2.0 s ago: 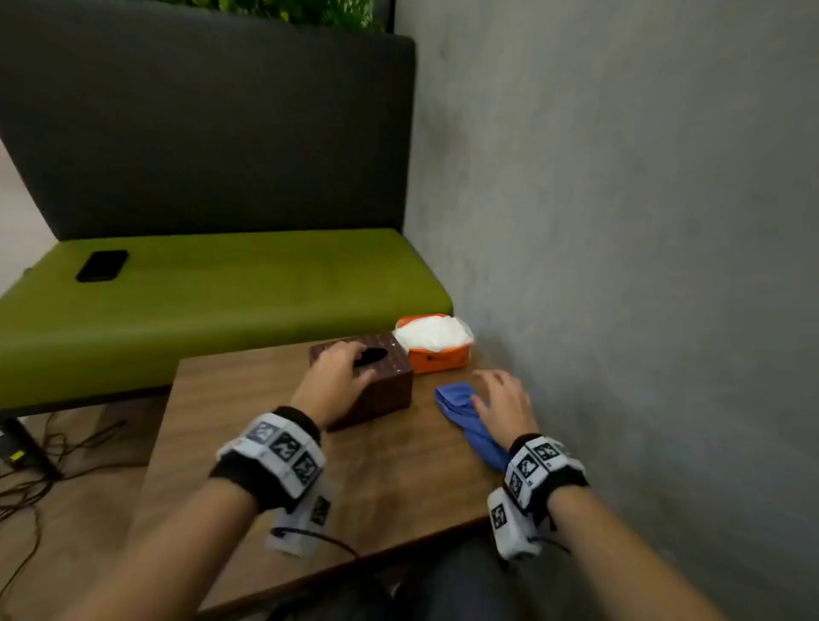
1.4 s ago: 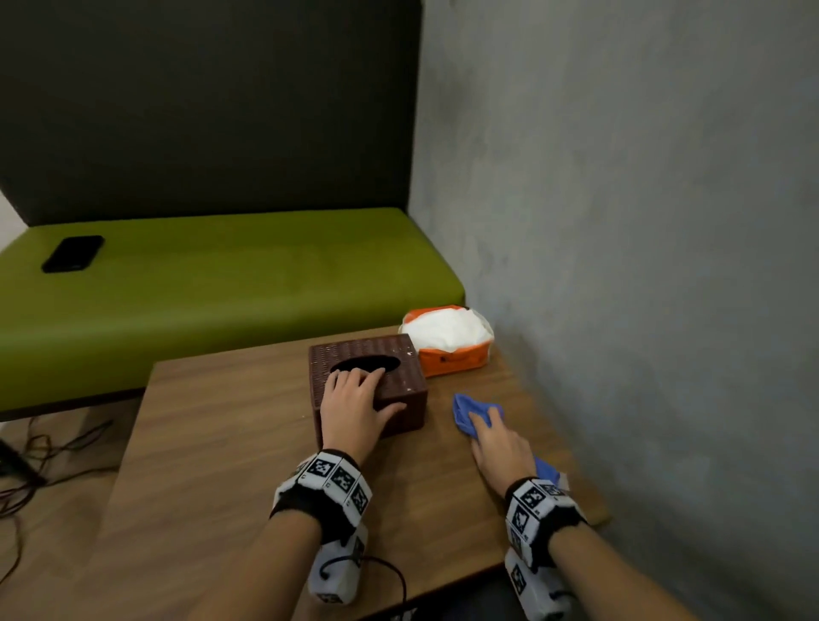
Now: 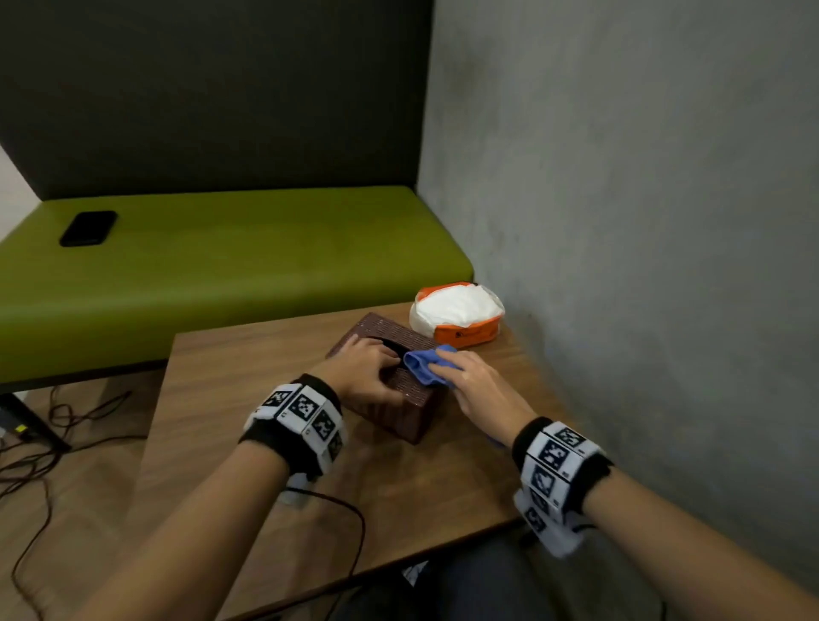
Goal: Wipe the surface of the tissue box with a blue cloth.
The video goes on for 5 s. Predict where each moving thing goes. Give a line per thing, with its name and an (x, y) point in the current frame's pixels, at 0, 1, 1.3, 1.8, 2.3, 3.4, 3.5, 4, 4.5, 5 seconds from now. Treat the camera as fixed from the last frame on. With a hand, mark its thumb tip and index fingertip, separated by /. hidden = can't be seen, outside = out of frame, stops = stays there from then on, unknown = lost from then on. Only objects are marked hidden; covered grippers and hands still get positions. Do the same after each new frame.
brown woven tissue box: (390, 374) (392, 373) (404, 380) (407, 388) (411, 384) (414, 401) (411, 397) (415, 398) (399, 391) (412, 393)
blue cloth: (430, 365) (434, 396) (483, 379) (440, 365) (447, 360) (449, 362) (435, 382) (453, 366) (444, 366) (444, 379)
left hand: (415, 397)/(407, 361) (421, 410)/(420, 375) (424, 411)/(428, 373) (426, 417)/(427, 387) (444, 413)/(432, 369) (426, 429)/(423, 379) (422, 427)/(423, 381) (415, 433)/(419, 382) (468, 436)/(425, 381) (435, 444)/(444, 393)
right hand: (460, 380)/(432, 353) (470, 428)/(432, 404) (496, 408)/(471, 379) (471, 401)/(441, 369) (465, 396)/(446, 365) (466, 391)/(450, 364) (446, 422)/(433, 390) (459, 381)/(454, 361) (445, 377)/(440, 367) (465, 404)/(442, 376)

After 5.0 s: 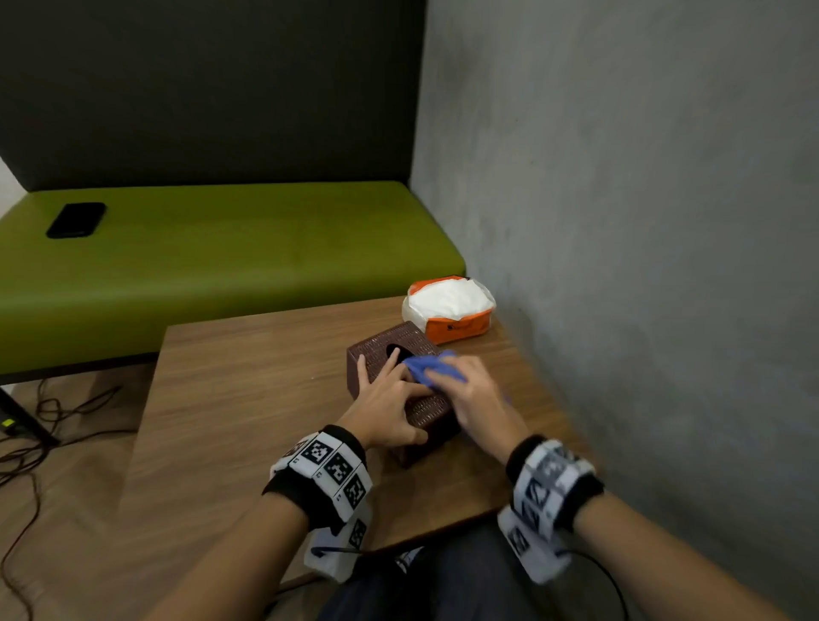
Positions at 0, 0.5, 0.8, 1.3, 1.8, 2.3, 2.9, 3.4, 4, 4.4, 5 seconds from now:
blue cloth: (434, 370) (429, 381) (454, 353) (468, 365) (464, 369) (495, 354) (452, 386) (458, 382) (453, 375) (404, 334) (432, 359)
left hand: (426, 434)/(434, 385) (444, 430)/(429, 372) (425, 420)/(412, 375) (416, 420)/(412, 376) (412, 422)/(411, 379) (371, 412)/(392, 368) (430, 429)/(417, 380) (434, 432)/(425, 386) (432, 431)/(426, 388) (431, 434)/(432, 386) (432, 440)/(433, 393)
right hand: (454, 395)/(432, 368) (440, 408)/(419, 380) (481, 386)/(455, 359) (496, 395)/(470, 371) (490, 392)/(465, 373) (519, 367)/(494, 352) (480, 408)/(454, 394) (473, 396)/(456, 381) (472, 402)/(450, 384) (414, 350)/(395, 344) (447, 374)/(426, 366)

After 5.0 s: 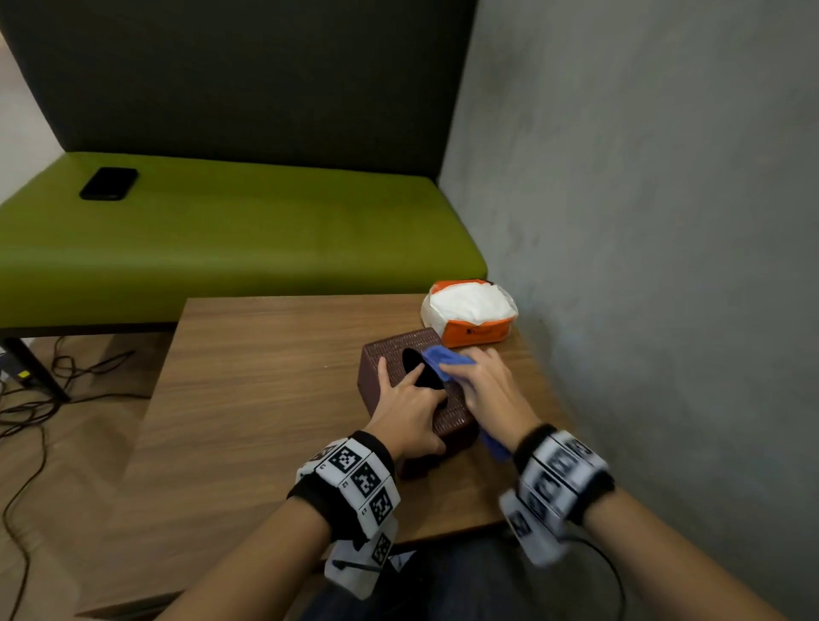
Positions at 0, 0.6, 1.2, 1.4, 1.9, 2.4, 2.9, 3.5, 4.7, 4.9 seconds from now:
brown woven tissue box: (416, 391) (434, 387) (429, 402) (434, 397) (433, 387) (432, 389) (430, 387) (432, 385) (471, 375) (463, 370)
blue cloth: (449, 362) (513, 402) (479, 362) (477, 354) (464, 344) (426, 356) (461, 360) (427, 370) (442, 339) (495, 324)
flat dark brown tissue box base: hidden hidden (425, 443) (426, 443) (430, 431) (411, 433) (426, 430) (409, 432) (446, 428) (461, 420)
left hand: (443, 445)/(446, 397) (448, 419)/(438, 361) (442, 368)/(446, 351) (450, 417)/(415, 338) (443, 410)/(417, 343) (438, 405)/(418, 346) (438, 410)/(415, 340) (434, 405)/(418, 338) (471, 387)/(441, 315) (470, 395)/(444, 319)
right hand: (464, 379)/(443, 368) (516, 389)/(505, 368) (485, 369)/(474, 347) (485, 366)/(474, 343) (482, 365)/(462, 352) (423, 373)/(401, 358) (483, 385)/(456, 363) (429, 388)/(408, 372) (451, 362)/(426, 337) (510, 351)/(490, 329)

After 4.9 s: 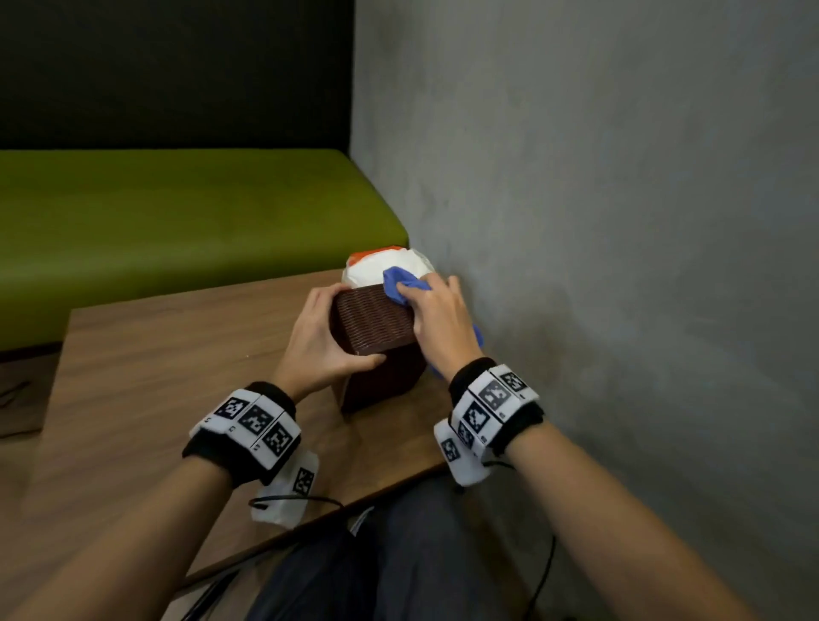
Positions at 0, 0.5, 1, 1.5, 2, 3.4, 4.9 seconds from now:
brown woven tissue box: (377, 333) (380, 335) (377, 335) (385, 335) (385, 346) (386, 358) (388, 335)
blue cloth: (404, 284) (377, 290) (364, 305) (410, 287) (434, 325) (371, 333) (443, 315)
flat dark brown tissue box base: (381, 380) (382, 383) (380, 386) (393, 378) (403, 395) (367, 405) hidden
left hand: (384, 355)/(353, 287) (387, 348)/(358, 287) (384, 348)/(359, 289) (390, 352)/(359, 288) (372, 379)/(346, 314) (376, 386)/(354, 315) (401, 372)/(373, 284)
right hand: (421, 308)/(401, 291) (390, 311)/(370, 294) (381, 328)/(355, 311) (424, 304)/(403, 291) (433, 317)/(418, 302) (378, 352)/(359, 335) (444, 315)/(430, 297)

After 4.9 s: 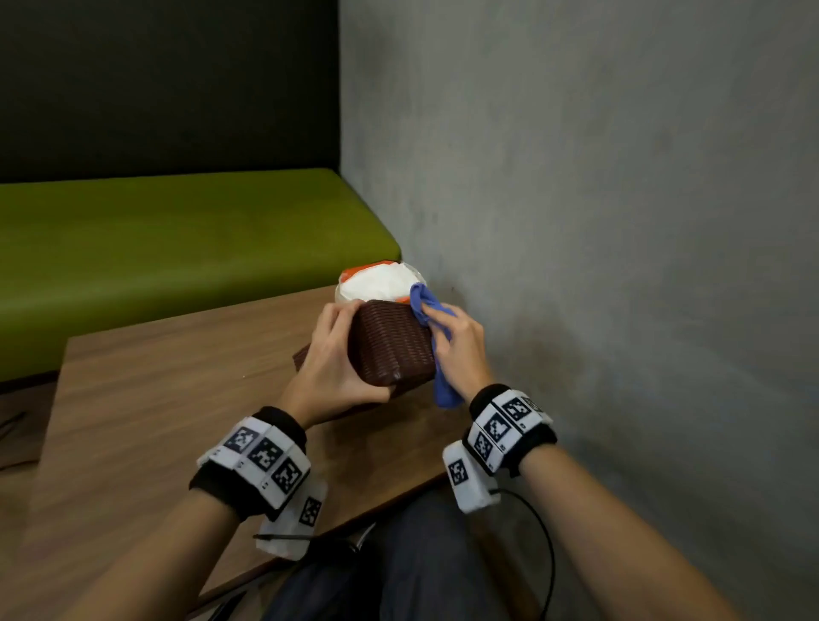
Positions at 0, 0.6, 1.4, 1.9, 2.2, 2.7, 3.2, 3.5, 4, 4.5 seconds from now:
brown woven tissue box: (380, 350) (368, 355) (362, 417) (356, 385) (358, 382) (367, 383) (368, 383) (366, 392) (357, 385) (356, 389)
blue cloth: (434, 327) (377, 323) (382, 342) (388, 329) (381, 336) (345, 354) (331, 385) (381, 319) (361, 351) (350, 362)
flat dark brown tissue box base: hidden hidden (361, 378) (359, 356) (358, 354) (373, 350) (367, 358) (361, 366) (356, 364) (355, 370)
left hand: (393, 385)/(364, 300) (381, 382)/(358, 304) (337, 334)/(330, 330) (379, 405)/(343, 327) (368, 408)/(312, 331) (354, 404)/(320, 330) (350, 411)/(323, 330) (347, 419)/(323, 328) (336, 422)/(313, 347) (332, 427)/(315, 350)
right hand: (436, 327)/(421, 309) (404, 351)/(378, 323) (399, 364)/(386, 340) (406, 345)/(393, 325) (404, 362)/(387, 339) (358, 373)/(335, 356) (367, 406)/(335, 390) (406, 335)/(392, 317) (327, 347)/(314, 333) (314, 370)/(291, 350)

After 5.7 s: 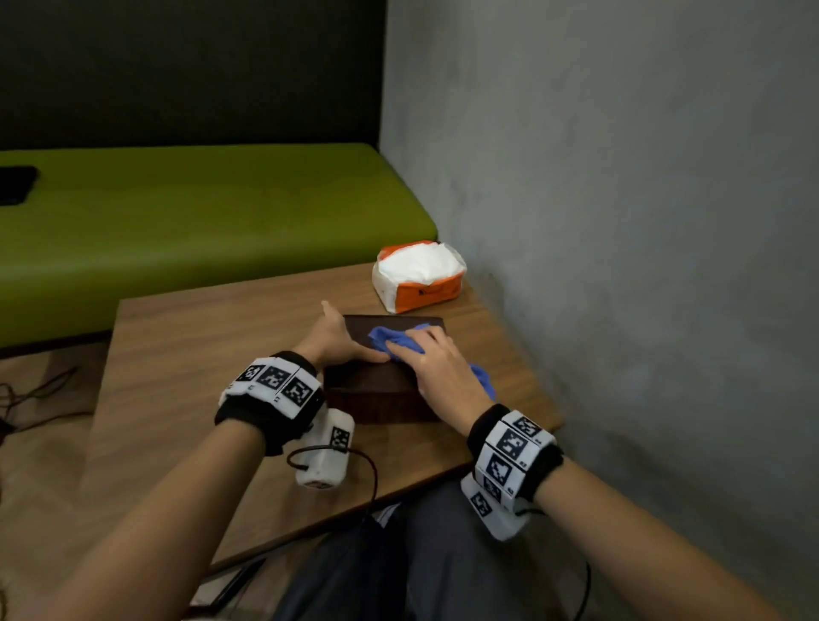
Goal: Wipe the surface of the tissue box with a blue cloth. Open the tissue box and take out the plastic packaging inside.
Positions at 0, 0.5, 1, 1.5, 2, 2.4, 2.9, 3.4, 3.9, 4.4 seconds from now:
brown woven tissue box: (384, 388) (391, 363) (390, 348) (385, 319) (378, 343) (376, 339) (377, 346) (378, 347) (400, 312) (384, 339)
blue cloth: (404, 341) (472, 366) (514, 352) (468, 359) stops
flat dark brown tissue box base: (383, 357) (391, 357) (389, 385) hidden hidden hidden hidden hidden (333, 374) (311, 405)
left hand: (385, 352)/(326, 304) (379, 350)/(339, 312) (367, 376)/(345, 335) (340, 297)/(336, 279) (362, 373)/(321, 316) (360, 377)/(318, 312) (352, 411)/(317, 311) (347, 412)/(312, 318) (293, 420)/(278, 333) (350, 340)/(324, 318)
right hand: (425, 377)/(395, 349) (465, 327)/(455, 320) (455, 322)/(446, 323) (421, 298)/(421, 301) (413, 368)/(398, 332) (355, 358)/(370, 314) (366, 375)/(373, 334) (368, 373)/(375, 335) (410, 298)/(419, 284) (418, 333)/(420, 332)

